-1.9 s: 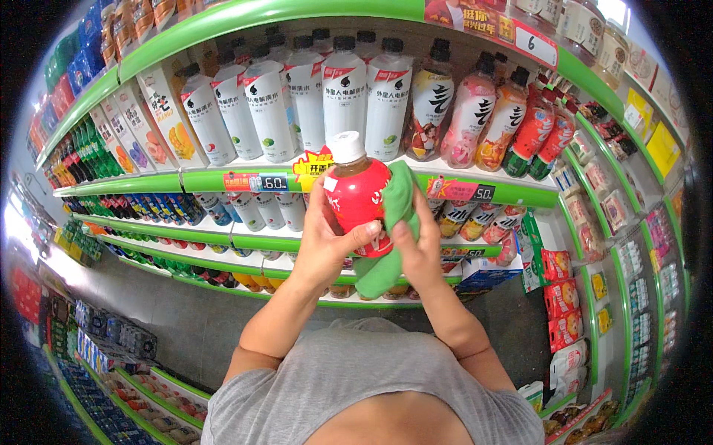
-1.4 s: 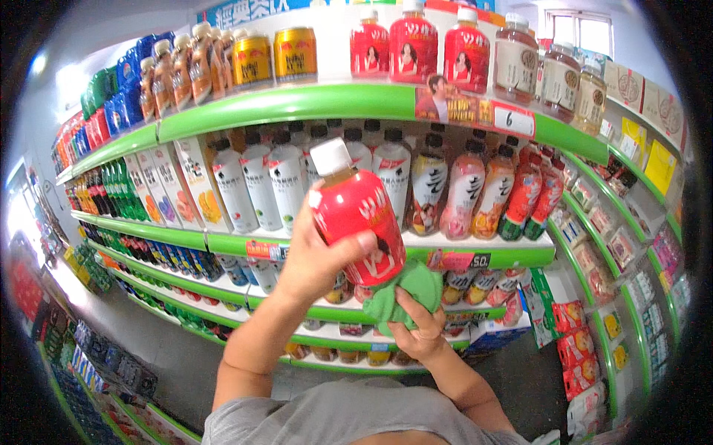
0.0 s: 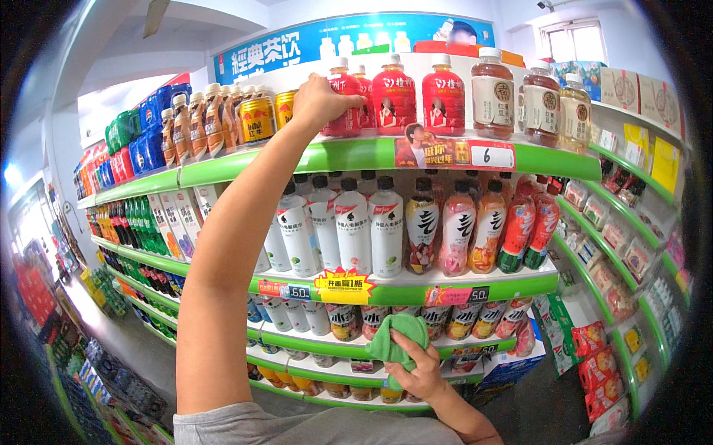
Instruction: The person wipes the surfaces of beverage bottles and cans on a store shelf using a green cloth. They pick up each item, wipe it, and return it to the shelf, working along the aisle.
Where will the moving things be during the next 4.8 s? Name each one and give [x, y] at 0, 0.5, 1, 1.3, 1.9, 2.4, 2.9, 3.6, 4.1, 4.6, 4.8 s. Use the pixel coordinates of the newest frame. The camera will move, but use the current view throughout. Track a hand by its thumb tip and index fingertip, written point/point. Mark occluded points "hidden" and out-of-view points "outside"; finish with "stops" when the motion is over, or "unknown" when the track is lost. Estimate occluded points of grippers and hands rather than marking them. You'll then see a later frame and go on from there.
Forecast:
green cloth: [398, 340] [402, 342] [414, 342] [423, 341] [423, 324] [405, 322] [383, 322] [391, 330] [386, 342] [400, 329] [382, 338]
red juice bottle with white cap: [394, 98] [394, 98] [391, 95] [385, 68] [387, 320] [381, 335] [382, 356] [368, 329] [357, 311] [368, 307] [368, 302]
left hand: [362, 104]/[321, 90] [356, 81]/[308, 58] [408, 105]/[366, 83] [405, 84]/[363, 54] [406, 347]/[371, 296] [393, 364]/[373, 307] [392, 375]/[384, 323] [381, 352]/[363, 304] [367, 324]/[349, 290] [359, 316]/[367, 292] [356, 308]/[367, 291]
right hand: [386, 362]/[391, 333] [387, 364]/[395, 332] [400, 365]/[409, 333] [410, 361]/[424, 330] [437, 342]/[430, 297] [404, 317]/[401, 293] [392, 330]/[380, 305] [388, 332]/[395, 297] [377, 349]/[398, 307] [378, 351]/[397, 312] [366, 362]/[364, 333]

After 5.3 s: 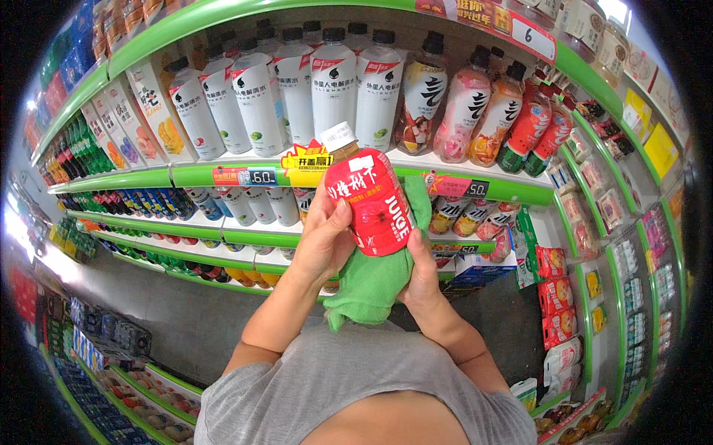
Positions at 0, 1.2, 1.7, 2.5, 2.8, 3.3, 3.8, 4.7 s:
green cloth: [377, 276] [418, 237] [423, 248] [423, 252] [426, 254] [444, 254] [484, 243] [414, 240]
red juice bottle with white cap: [368, 198] outside outside outside outside stops
red juice bottle with white cap: outside outside outside outside outside outside [471, 92] [376, 226]
left hand: [343, 199]/[353, 163] [498, 29]/outside outside outside outside outside [504, 153]/[446, 31] [380, 238]/[351, 200]
right hand: [414, 229]/[386, 206] [404, 251]/[435, 212] [402, 265]/[430, 229] [408, 270]/[431, 233] [410, 273]/[436, 234] [429, 270]/[452, 235] [485, 257]/[504, 224] [364, 263]/[392, 206]

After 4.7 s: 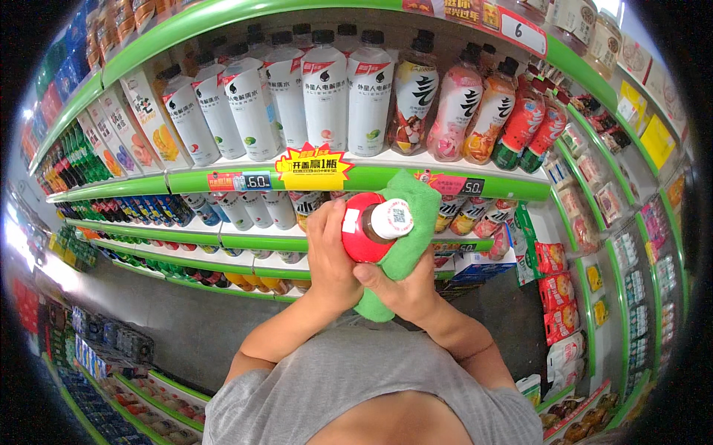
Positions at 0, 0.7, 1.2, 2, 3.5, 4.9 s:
green cloth: [408, 239] [430, 227] [414, 253] [417, 250] [425, 240] [471, 242]
red juice bottle with white cap: [370, 227] [390, 238] [381, 229] [385, 227] [404, 163] outside
left hand: [375, 239]/[343, 202] [394, 283]/[368, 194] [384, 262]/[352, 194] [393, 267]/[355, 193] [420, 209]/[402, 151] outside
right hand: [358, 264]/[384, 206] [409, 228]/[409, 190] [440, 235]/[418, 199] [430, 223]/[410, 193] [401, 268]/[397, 260] [459, 260]/[470, 234]

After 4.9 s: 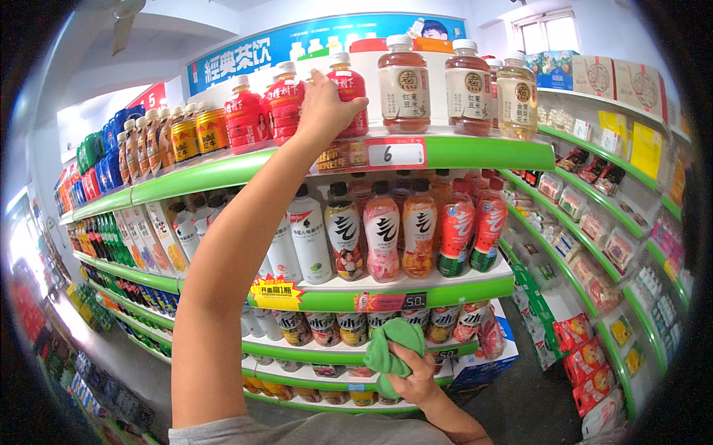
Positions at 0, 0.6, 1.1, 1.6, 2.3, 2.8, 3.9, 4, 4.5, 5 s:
green cloth: [393, 349] [407, 353] [428, 360] [410, 357] [307, 373] [265, 377] [315, 390] [314, 384] [318, 385] [341, 406]
brown drink bottle with cream label: [404, 88] [403, 87] [400, 57] [351, 326] [300, 389] [270, 375] [302, 385] [306, 380] [295, 377] [298, 357]
left hand: [366, 103]/[318, 80] [430, 93]/[362, 75] [414, 64]/[381, 40] [370, 359]/[325, 299] [295, 421]/[290, 355] [281, 403]/[254, 350] [311, 409]/[279, 359] [316, 403]/[280, 357] [314, 410]/[287, 354] [314, 387]/[285, 341]
right hand: [385, 365]/[387, 343] [396, 370]/[400, 345] [413, 375]/[427, 352] [450, 368]/[426, 326] [308, 396]/[289, 333] [250, 378]/[269, 336] [309, 368]/[312, 344] [302, 385]/[321, 347] [299, 397]/[323, 346] [332, 398]/[356, 361]

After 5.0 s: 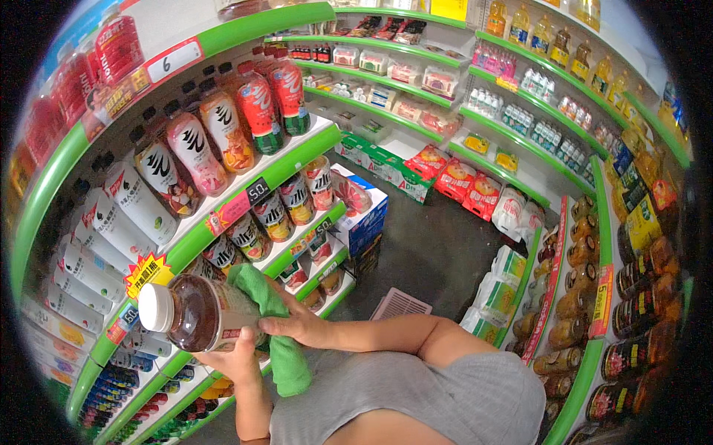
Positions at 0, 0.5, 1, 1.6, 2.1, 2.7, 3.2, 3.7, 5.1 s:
green cloth: [275, 325] [304, 314] [296, 314] [290, 317] [279, 321] [286, 323] [292, 330] [297, 333] [301, 334]
brown drink bottle with cream label: [203, 314] [234, 264] [224, 268] [232, 272] [230, 276] [229, 280] [231, 279] [242, 271] [243, 270]
left hand: [238, 327]/[182, 311] [271, 295]/[203, 256] [218, 291]/[205, 247] [187, 280]/[209, 252] [188, 284]/[205, 258] [187, 286]/[207, 260] [226, 301]/[213, 263] [259, 326]/[213, 251] [257, 317]/[206, 255]
right hand: [259, 323]/[248, 277] [284, 268]/[267, 267] [275, 302]/[272, 263] [267, 314]/[264, 263] [260, 334]/[260, 267] [265, 326]/[263, 269] [272, 315]/[264, 269] [290, 300]/[268, 273] [298, 295]/[266, 273]

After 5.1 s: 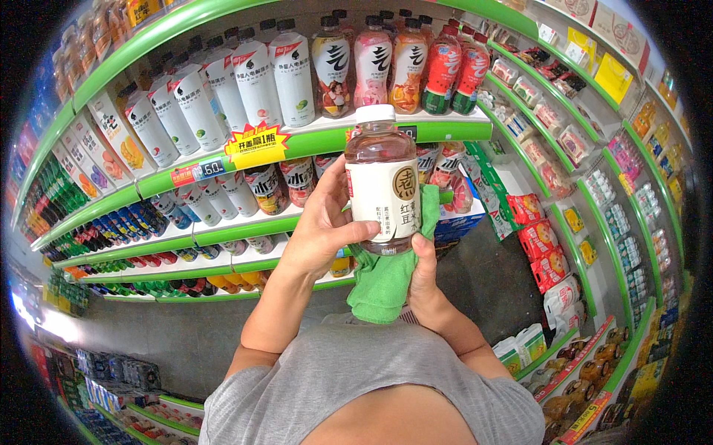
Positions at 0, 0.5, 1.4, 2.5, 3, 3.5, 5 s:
green cloth: [388, 273] [391, 271] [444, 235] [475, 210] [468, 207] [468, 209] [477, 171]
brown drink bottle with cream label: [383, 186] [387, 186] [436, 154] outside outside outside hidden
brown drink bottle with cream label: hidden hidden outside outside outside outside [434, 179]
left hand: [381, 230]/[358, 153] [378, 210]/[358, 155] [469, 182]/[416, 124] outside outside outside [453, 212]/[418, 147]
right hand: [418, 235]/[387, 203] [423, 233]/[386, 207] [454, 196]/[441, 174] [482, 208]/[472, 181] [476, 204]/[466, 177] [474, 206]/[465, 178] [465, 197]/[476, 110]

